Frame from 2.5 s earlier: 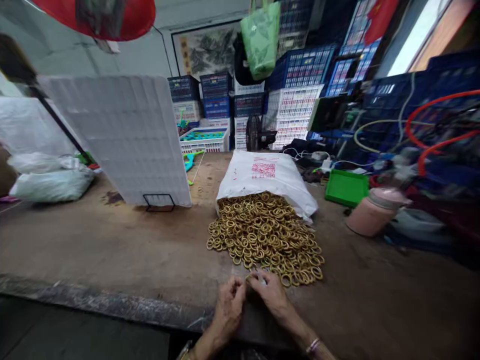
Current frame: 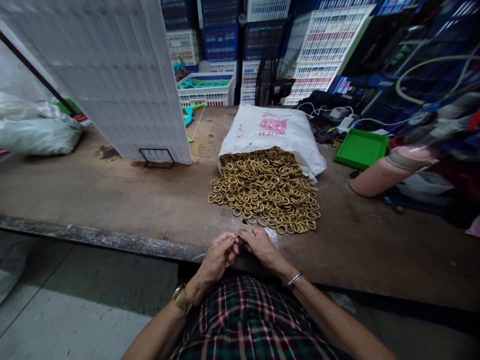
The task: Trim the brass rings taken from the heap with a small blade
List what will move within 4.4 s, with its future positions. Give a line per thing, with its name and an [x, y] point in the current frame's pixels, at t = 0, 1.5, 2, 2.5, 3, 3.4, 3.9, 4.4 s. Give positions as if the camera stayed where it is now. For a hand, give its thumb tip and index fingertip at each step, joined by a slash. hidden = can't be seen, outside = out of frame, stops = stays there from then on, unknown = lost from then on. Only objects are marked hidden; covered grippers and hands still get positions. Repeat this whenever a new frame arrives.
small blade with white-wrapped handle: [251, 232] [252, 230] [240, 233] [240, 237] [236, 239] [236, 233] [251, 217] [258, 221]
brass ring: [237, 236] [238, 236] [232, 236] [232, 238] [230, 240] [230, 240] [225, 239] hidden
left hand: [234, 236]/[237, 242] [234, 238]/[235, 243] [232, 235]/[232, 241] [231, 234]/[232, 240] [231, 235]/[230, 240] [230, 237]/[231, 245] [227, 232]/[228, 238] [232, 233]/[231, 236]
right hand: [240, 231]/[240, 240] [242, 228]/[237, 231] [239, 239]/[233, 235] [242, 240]/[237, 240] [245, 245]/[237, 245] [244, 240]/[239, 240] [254, 222]/[254, 217] [259, 224]/[256, 223]

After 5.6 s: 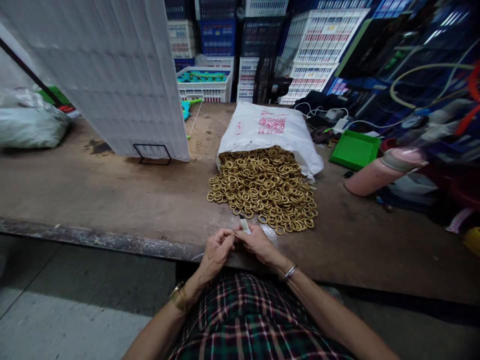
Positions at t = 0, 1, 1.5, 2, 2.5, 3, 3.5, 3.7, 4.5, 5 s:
small blade with white-wrapped handle: [245, 225] [234, 237] [241, 224] [245, 220] [251, 225] [253, 225] [250, 224] [247, 224] [250, 222] [237, 230]
brass ring: [235, 233] [228, 239] [233, 241] [222, 240] hidden hidden hidden hidden hidden hidden
brass ring: hidden hidden hidden hidden [243, 225] [243, 229] [239, 229] [239, 232] [236, 227] [232, 232]
left hand: [235, 235]/[236, 238] [229, 235]/[228, 239] [233, 241]/[232, 250] [224, 234]/[226, 232] [224, 233]/[222, 239] [237, 228]/[235, 227] [239, 227]/[238, 230] [241, 228]/[240, 231] [234, 228]/[232, 234] [232, 229]/[231, 234]
right hand: [235, 232]/[237, 233] [242, 244]/[235, 243] [245, 233]/[241, 228] [251, 223]/[247, 220] [250, 228]/[248, 224] [252, 226]/[248, 226] [244, 221]/[243, 228] [240, 222]/[240, 235] [245, 224]/[243, 229] [244, 237]/[239, 237]

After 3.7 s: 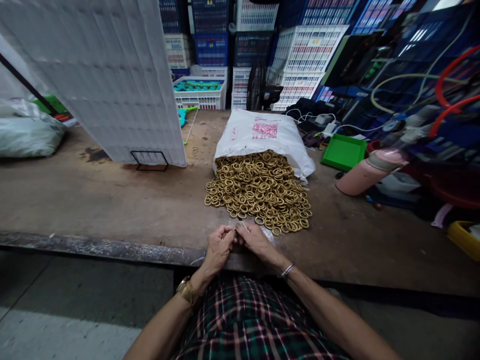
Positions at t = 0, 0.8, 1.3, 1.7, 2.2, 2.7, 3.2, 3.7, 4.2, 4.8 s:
small blade with white-wrapped handle: [245, 226] [247, 224] [235, 233] [236, 233] [240, 223] [241, 225] [237, 227] [236, 227] [237, 226] [234, 231]
brass ring: [236, 234] [234, 229] [230, 234] [230, 234] [229, 231] [227, 231] [228, 238] [226, 241] stops
left hand: [238, 230]/[237, 234] [232, 230]/[230, 236] [229, 231]/[229, 237] [231, 233]/[229, 241] [227, 232]/[226, 238] [223, 231]/[220, 237] [227, 234]/[226, 241] [229, 236]/[227, 240] [230, 238]/[230, 241] [227, 234]/[228, 243]
right hand: [237, 224]/[238, 237] [243, 226]/[241, 231] [242, 239]/[236, 239] [240, 240]/[235, 241] [234, 225]/[237, 237] [230, 226]/[228, 231] [230, 230]/[234, 238] [229, 232]/[228, 236] [230, 229]/[232, 237] [226, 235]/[227, 241]

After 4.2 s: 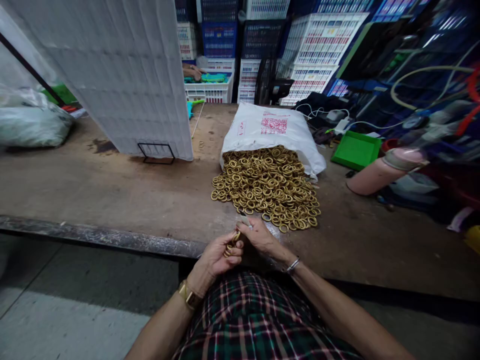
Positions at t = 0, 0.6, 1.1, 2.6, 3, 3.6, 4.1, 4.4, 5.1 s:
small blade with white-wrapped handle: [245, 221] [242, 226] [245, 228] [247, 214] [251, 220] [268, 221] [265, 221] [263, 220] [262, 224]
handful of brass rings: [229, 249] [228, 250] [228, 248] [229, 253] [229, 249] hidden hidden hidden [243, 252]
left hand: [238, 233]/[237, 236] [234, 229]/[236, 237] [233, 231]/[235, 236] [239, 242]/[237, 239] [237, 244]/[237, 234] [255, 226]/[252, 227] [260, 229]/[257, 234] [258, 229]/[256, 235] [250, 234]/[251, 240]
right hand: [238, 224]/[240, 232] [234, 230]/[235, 236] [241, 230]/[242, 237] [252, 217]/[249, 213] [256, 222]/[252, 223] [259, 226]/[260, 228] [257, 222]/[258, 232] [256, 224]/[258, 231] [255, 226]/[256, 235]

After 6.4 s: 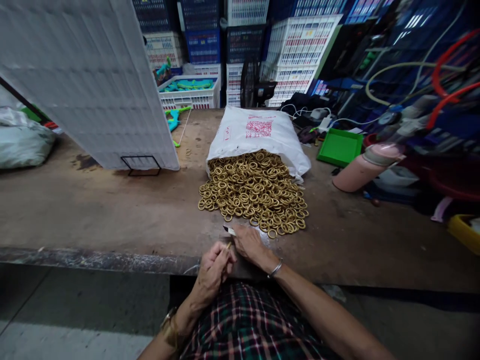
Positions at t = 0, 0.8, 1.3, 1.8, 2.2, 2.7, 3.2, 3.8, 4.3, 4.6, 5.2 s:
small blade with white-wrapped handle: [229, 231] [235, 220] [239, 226] [241, 226] [239, 229] [239, 229] [240, 230] [232, 241] stops
brass ring: hidden hidden hidden [232, 237] [229, 239] [230, 239] [229, 240] [225, 243] stops
left hand: [227, 245]/[232, 257] [223, 236]/[221, 241] unknown
right hand: [237, 236]/[233, 234] [236, 229]/[235, 227] [232, 236]/[235, 236] [232, 228]/[235, 238] [230, 234]/[232, 238] [231, 235]/[231, 239] [233, 232]/[232, 237] [239, 247]/[233, 247] [241, 247]/[234, 246] [240, 245]/[234, 243] [238, 249]/[231, 248]

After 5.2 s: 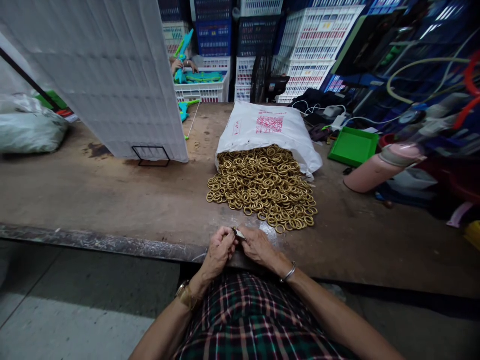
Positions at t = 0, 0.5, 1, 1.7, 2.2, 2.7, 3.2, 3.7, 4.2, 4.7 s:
small blade with white-wrapped handle: [239, 234] [237, 228] [246, 213] [238, 227] [242, 225] [240, 225] [245, 228] [233, 238] [252, 213] [248, 208]
brass ring: hidden hidden hidden [232, 230] [232, 233] [230, 236] [231, 233] [226, 239] [230, 238] hidden
left hand: [235, 232]/[234, 239] [235, 238]/[235, 247] [228, 235]/[228, 234] [232, 229]/[232, 230] [232, 233]/[234, 236] [230, 236]/[230, 241] [228, 236]/[227, 241] [227, 235]/[226, 240] [229, 236]/[229, 244] [225, 235]/[228, 238]
right hand: [245, 241]/[238, 239] [246, 234]/[241, 231] [250, 215]/[249, 209] [240, 233]/[234, 229] [234, 227]/[236, 236] [232, 232]/[233, 236] [237, 231]/[236, 238] [242, 244]/[233, 242] [255, 218]/[251, 215] [251, 210]/[250, 210]

